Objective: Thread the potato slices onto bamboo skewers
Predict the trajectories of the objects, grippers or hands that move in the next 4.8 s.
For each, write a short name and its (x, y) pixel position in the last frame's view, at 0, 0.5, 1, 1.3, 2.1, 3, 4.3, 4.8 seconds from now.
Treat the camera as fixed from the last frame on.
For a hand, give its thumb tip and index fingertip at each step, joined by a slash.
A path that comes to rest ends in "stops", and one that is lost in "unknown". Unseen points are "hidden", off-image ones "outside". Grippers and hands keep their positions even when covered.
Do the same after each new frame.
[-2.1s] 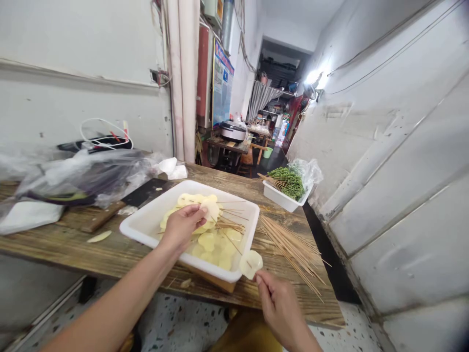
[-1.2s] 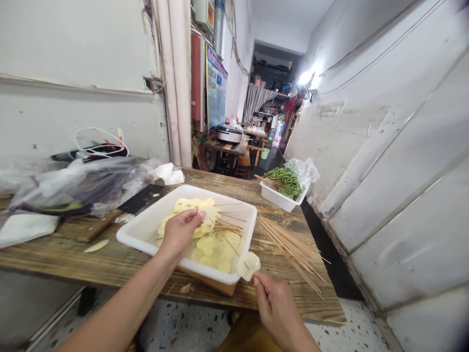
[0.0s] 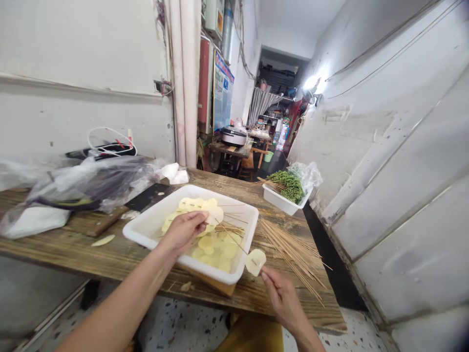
bamboo skewer with potato slices: (251, 258) (249, 256) (236, 240) (255, 233) (264, 234) (233, 229) (269, 229) (271, 230)
potato slice: (214, 215) (216, 217) (225, 224) (248, 216) (257, 218) (228, 215) (266, 216) (268, 217)
left hand: (211, 214)/(209, 218) (214, 217)/(211, 222) (219, 222)/(217, 229) (226, 235)/(224, 240) (233, 246)/(233, 241) (239, 225)/(242, 235) unknown
right hand: (264, 276)/(252, 272) (259, 272)/(249, 272) (246, 254)/(239, 261) (262, 251)/(254, 254) (272, 252)/(264, 256) (243, 252)/(233, 258) (273, 253)/(266, 254) (275, 255)/(268, 255)

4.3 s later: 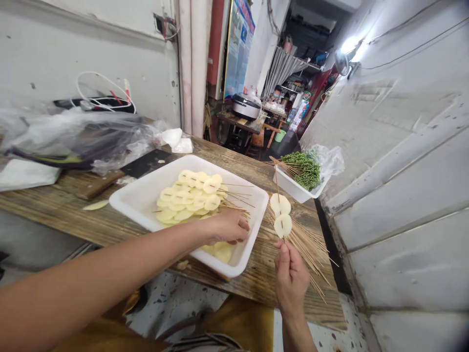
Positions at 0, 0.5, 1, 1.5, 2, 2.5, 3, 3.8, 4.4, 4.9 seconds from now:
bamboo skewer with potato slices: (281, 220) (283, 221) (283, 221) (285, 222) (281, 227) (256, 240) (256, 241) (250, 238) (249, 234) (245, 226)
potato slice: (280, 204) (281, 206) (282, 207) (282, 207) (278, 212) (249, 229) (248, 230) (243, 226) (243, 224) (239, 216)
potato slice: hidden hidden (227, 243) (230, 236) (232, 222) (219, 188) (220, 192) (220, 189) (218, 189) (224, 195)
right hand: (283, 249)/(275, 247) (285, 251)/(277, 249) (287, 251)/(277, 249) (288, 252)/(278, 249) (287, 259)/(277, 255) (274, 273)/(263, 273) (274, 274)/(263, 276) (268, 269)/(256, 266) (266, 262)/(255, 260) (263, 253)/(251, 256)

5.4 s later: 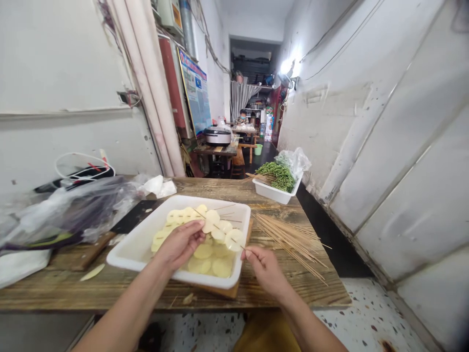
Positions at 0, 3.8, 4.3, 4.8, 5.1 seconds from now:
bamboo skewer with potato slices: (225, 234) hidden hidden (250, 234) (241, 239)
potato slice: (222, 231) hidden hidden (248, 231) (239, 237)
potato slice: (210, 222) hidden hidden (237, 219) (228, 227)
potato slice: hidden hidden (226, 244) (215, 214) (208, 207)
left hand: (206, 223)/(203, 226) (223, 262)/(237, 249) (228, 240)/(228, 242) (212, 211)/(212, 212) (204, 206)/(203, 206)

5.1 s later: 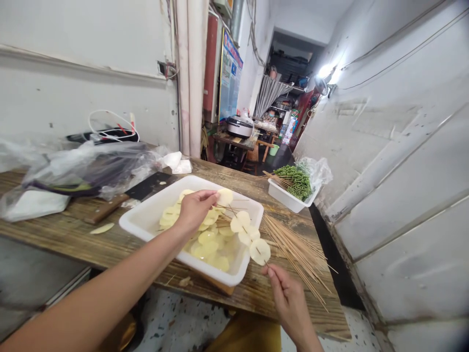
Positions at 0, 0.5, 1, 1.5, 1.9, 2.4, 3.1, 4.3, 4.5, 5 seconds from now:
bamboo skewer with potato slices: (251, 239) (261, 236) (264, 232) (254, 244) (253, 242) (254, 242) (254, 241) (253, 239) stops
potato slice: (249, 236) (259, 232) (262, 229) (252, 240) stops
potato slice: (240, 222) (251, 218) (254, 214) (242, 227) (242, 225) (244, 226) (243, 225) stops
potato slice: (224, 197) (227, 212) hidden hidden hidden hidden hidden hidden hidden hidden
left hand: (221, 194)/(219, 194) (227, 208)/(226, 210) unknown
right hand: (271, 272)/(262, 274) (279, 269)/(270, 269) (282, 266)/(273, 267) (277, 278)/(266, 276) (275, 274)/(265, 275) (277, 276)/(266, 276) (276, 275)/(266, 276) (273, 271)/(265, 277) (272, 269)/(267, 279) (270, 268)/(262, 275)

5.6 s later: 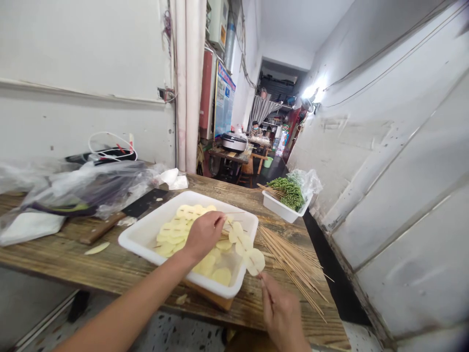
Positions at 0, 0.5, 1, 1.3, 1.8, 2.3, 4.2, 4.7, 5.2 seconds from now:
bamboo skewer with potato slices: (245, 249) (245, 251) (248, 251) (246, 243) (241, 247) (242, 250) (199, 213) stops
left hand: (225, 219)/(227, 222) (223, 216)/(220, 217) (223, 219)/(219, 221) (221, 214)/(220, 217) (223, 220)/(223, 224) (221, 212)/(220, 217) (211, 238)/(212, 237) unknown
right hand: (264, 287)/(255, 275) (265, 281)/(260, 285) (270, 276)/(262, 282) (268, 269)/(260, 269) (259, 281)/(251, 284) (261, 284)/(254, 286) (276, 255)/(276, 253) (285, 266)/(284, 272) (285, 264)/(284, 268)

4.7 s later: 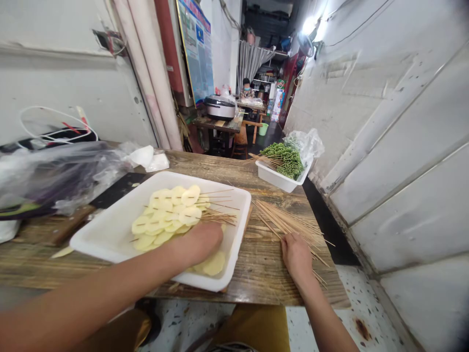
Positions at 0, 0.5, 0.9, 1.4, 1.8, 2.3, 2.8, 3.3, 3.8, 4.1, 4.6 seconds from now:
bamboo skewer: (273, 229) (274, 228) (275, 227) (276, 226) (276, 223) (231, 250) (224, 246) (225, 247) (220, 245) (217, 249) (217, 245)
large potato slice: hidden hidden hidden (216, 258) (215, 223) (214, 222) (205, 215) (207, 219) (201, 211) (199, 216) (203, 211)
right hand: (285, 239)/(284, 244) (285, 237)/(284, 241) (286, 236)/(285, 238) (287, 236)/(286, 237) (286, 246)/(279, 235) (244, 270)/(232, 262) (243, 277)/(229, 279) (243, 275)/(228, 272) (239, 279)/(225, 272) (235, 280)/(221, 282) (235, 275)/(222, 270)

